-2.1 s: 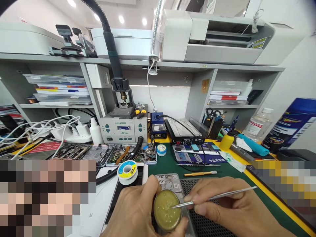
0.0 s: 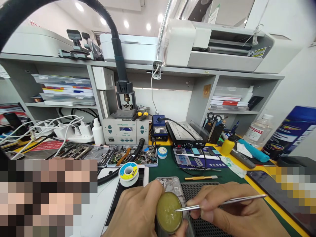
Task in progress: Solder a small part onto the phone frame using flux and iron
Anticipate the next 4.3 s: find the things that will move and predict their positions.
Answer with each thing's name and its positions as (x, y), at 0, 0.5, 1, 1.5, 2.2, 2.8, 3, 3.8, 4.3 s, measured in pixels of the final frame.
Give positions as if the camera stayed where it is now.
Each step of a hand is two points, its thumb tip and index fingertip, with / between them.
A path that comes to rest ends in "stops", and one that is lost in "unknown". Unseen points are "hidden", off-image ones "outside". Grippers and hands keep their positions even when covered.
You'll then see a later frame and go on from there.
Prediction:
metal tweezers: (221, 203) (219, 204) (216, 205) (217, 206) (217, 200) (216, 205) (216, 206) (211, 201) (207, 198)
right hand: (201, 214)/(204, 212) (198, 214)/(196, 209) (196, 217)/(196, 212) (197, 216)/(200, 211) (198, 212)/(200, 207) (200, 219)/(197, 211) (197, 215)/(197, 208) unknown

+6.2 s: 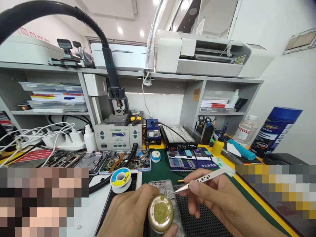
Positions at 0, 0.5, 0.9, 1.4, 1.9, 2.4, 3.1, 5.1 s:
round tin of yellow flux: (160, 213) (162, 211) (151, 182) (159, 167) (163, 170) stops
metal tweezers: (197, 182) (202, 179) (213, 166) (213, 157) (213, 160) (209, 161) (208, 165) hidden
left hand: (165, 221)/(160, 204) (165, 222)/(164, 198) (156, 195)/(156, 168) (164, 175)/(160, 165) (158, 155)/(153, 149) (147, 155)/(139, 154) (191, 167)/(177, 168) unknown
right hand: (187, 180)/(185, 184) (192, 179)/(190, 182) (206, 162)/(204, 168) (204, 154)/(201, 157) (203, 157)/(200, 160) (198, 161)/(194, 162) (196, 165)/(194, 170) (152, 130)/(154, 129)

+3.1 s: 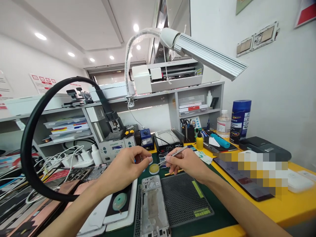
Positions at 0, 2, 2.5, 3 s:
metal tweezers: (174, 155) hidden (104, 160) (115, 158)
black soldering iron: (148, 134) (151, 135) (154, 123) (182, 133)
right hand: (164, 156)/(166, 161) (141, 139)/(144, 137) (145, 123)/(146, 123) (172, 131)/(170, 133)

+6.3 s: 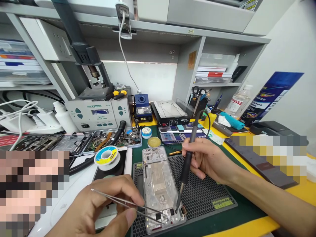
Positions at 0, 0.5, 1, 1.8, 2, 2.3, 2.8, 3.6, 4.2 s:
metal tweezers: hidden hidden (130, 202) (132, 187) (132, 187) (131, 187) (131, 186) (130, 188) (128, 189)
black soldering iron: (188, 161) (189, 161) (194, 158) (189, 157) (188, 159) (188, 161) (188, 162) (190, 164) (193, 165)
right hand: (182, 145)/(186, 156) (187, 147)/(189, 156) (195, 147)/(194, 155) (184, 150)/(189, 157) (183, 153)/(190, 161) (182, 157)/(188, 163) (183, 159)/(187, 163) (185, 164)/(186, 165) (188, 168)/(187, 167)

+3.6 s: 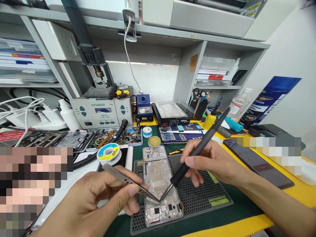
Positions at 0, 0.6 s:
left hand: (133, 184)/(131, 206) (136, 181)/(133, 193)

